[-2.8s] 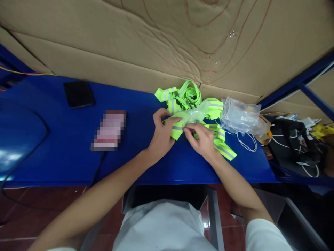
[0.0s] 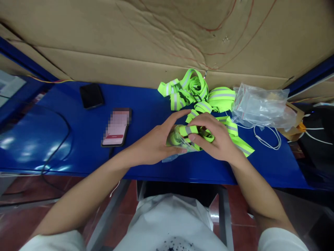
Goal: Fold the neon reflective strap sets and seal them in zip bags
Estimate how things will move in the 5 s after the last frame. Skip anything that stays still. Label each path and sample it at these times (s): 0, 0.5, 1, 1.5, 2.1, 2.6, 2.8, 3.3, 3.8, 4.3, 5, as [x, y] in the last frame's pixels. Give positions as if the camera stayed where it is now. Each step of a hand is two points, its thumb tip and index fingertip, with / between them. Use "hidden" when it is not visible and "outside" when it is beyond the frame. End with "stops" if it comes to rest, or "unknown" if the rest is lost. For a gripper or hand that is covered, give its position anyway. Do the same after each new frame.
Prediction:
folded neon reflective strap set: [184, 137] [177, 148] [172, 149] [167, 152] [163, 157] [165, 145] [166, 145] [161, 154] [153, 170] [155, 173] [160, 145]
clear zip bag: [176, 145] [172, 157] [164, 157] [161, 156] [159, 160] [160, 151] [160, 151] [156, 159] [152, 171] [155, 174] [160, 144]
left hand: [188, 151]/[191, 111] [180, 147]/[179, 147] [177, 140]/[180, 146] [174, 135]/[177, 148] [174, 147]/[175, 152] [171, 137]/[179, 128] [171, 138]/[179, 128] [170, 141]/[179, 128] [170, 148]/[179, 147] [173, 155]/[179, 153] [167, 125]/[169, 125]
right hand: [190, 137]/[187, 129] [181, 142]/[176, 134] [178, 144]/[174, 131] [175, 142]/[174, 142] [171, 148]/[163, 144] [177, 139]/[173, 130] [178, 138]/[179, 133] [177, 162]/[166, 136] [160, 119]/[142, 105] [123, 123]/[118, 110] [178, 134]/[176, 129]

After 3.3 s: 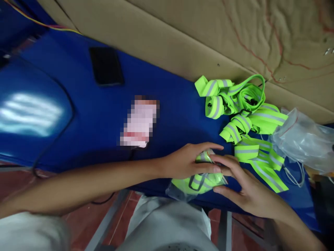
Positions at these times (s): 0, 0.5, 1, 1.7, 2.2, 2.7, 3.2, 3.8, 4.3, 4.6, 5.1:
folded neon reflective strap set: [200, 178] [187, 195] [185, 196] [198, 165] [204, 175] [197, 182] [206, 170] [203, 168] [200, 168] [201, 166] [199, 168]
clear zip bag: [194, 183] [186, 196] [184, 196] [198, 164] [204, 173] [200, 181] [206, 169] [203, 165] [200, 165] [202, 164] [199, 165]
left hand: [222, 171]/[225, 150] [222, 181]/[225, 175] [217, 185]/[219, 181] [215, 144]/[208, 139] [218, 170]/[216, 144] [213, 188]/[216, 150] [213, 153]/[214, 154] [211, 144]/[210, 147] [212, 145]/[211, 150] [212, 143]/[209, 146] [211, 150]/[212, 152]
right hand: [216, 191]/[211, 157] [237, 154]/[219, 126] [155, 124]/[149, 103] [219, 156]/[216, 147] [227, 174]/[211, 162] [219, 178]/[218, 173] [227, 160]/[220, 154] [226, 164]/[220, 158] [222, 167]/[211, 163] [224, 165]/[218, 156] [224, 162]/[219, 156]

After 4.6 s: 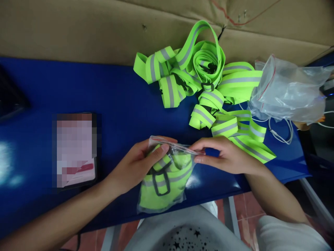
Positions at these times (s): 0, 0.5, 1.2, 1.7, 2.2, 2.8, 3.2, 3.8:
folded neon reflective strap set: [164, 180] [164, 181] [163, 179] [162, 175] [165, 179] [172, 183] [176, 189] [175, 187]
clear zip bag: [165, 176] [164, 178] [164, 175] [163, 171] [166, 176] [172, 180] [176, 186] [175, 184]
left hand: [171, 145]/[176, 146] [174, 154]/[178, 154] [169, 146]/[174, 147] [164, 139]/[172, 144] [178, 158]/[178, 149] [183, 185]/[183, 145] [183, 202]/[185, 145] [175, 150]/[179, 152]
right hand: [194, 165]/[187, 156] [195, 160]/[189, 155] [193, 155]/[191, 150] [195, 151]/[200, 154] [194, 152]/[198, 155] [195, 157]/[196, 158] [193, 160]/[195, 162] [189, 158]/[193, 160]

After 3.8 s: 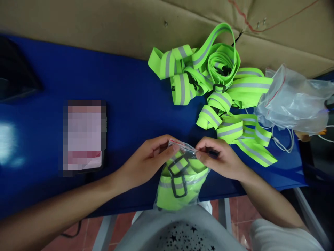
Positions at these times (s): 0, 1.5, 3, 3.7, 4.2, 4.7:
folded neon reflective strap set: [180, 181] [175, 186] [173, 189] [177, 190] [170, 197] [168, 193]
clear zip bag: [180, 178] [174, 184] [174, 186] [179, 191] [170, 200] [167, 193]
left hand: [183, 146]/[185, 148] [182, 154]/[183, 158] [182, 153]/[184, 159] [189, 171]/[183, 131] [193, 177]/[187, 137] [194, 172]/[190, 137]
right hand: [195, 155]/[198, 158] [189, 165]/[191, 162] [188, 164]/[191, 165] unknown

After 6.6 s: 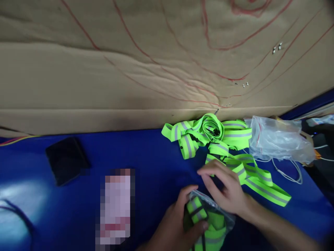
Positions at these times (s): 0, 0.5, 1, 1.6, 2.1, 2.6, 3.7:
folded neon reflective strap set: [207, 227] [190, 220] [162, 155] [167, 216] stops
clear zip bag: [209, 224] [191, 218] [163, 153] [160, 177] stops
neon reflective strap set with black buckle: [197, 133] [196, 135] [238, 149] [235, 191] [215, 194] [207, 197] [205, 198]
left hand: [203, 226]/[196, 188] [192, 204]/[183, 171] [162, 148]/[149, 118] [221, 211]/[227, 149] [200, 177]/[204, 157] [198, 177]/[203, 160] [196, 177]/[193, 151]
right hand: [200, 176]/[195, 173] [194, 150]/[195, 140] [278, 138]/[273, 134] [302, 187]/[269, 169] [231, 170]/[213, 136] [206, 192]/[193, 158] [227, 180]/[220, 160]

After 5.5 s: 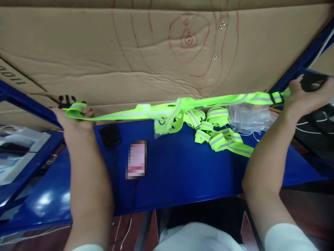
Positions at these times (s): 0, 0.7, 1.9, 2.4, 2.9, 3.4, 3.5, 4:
neon reflective strap set with black buckle: [175, 112] [182, 131] [175, 134] [174, 133] [173, 134] [172, 134] [175, 134] [181, 140]
right hand: [284, 90]/[309, 78] [300, 69]/[296, 64] [184, 109]/[172, 99] [181, 110]/[171, 100] [179, 111]/[169, 101] [183, 112]/[178, 102] [180, 119]/[181, 116] [180, 138]/[184, 136]

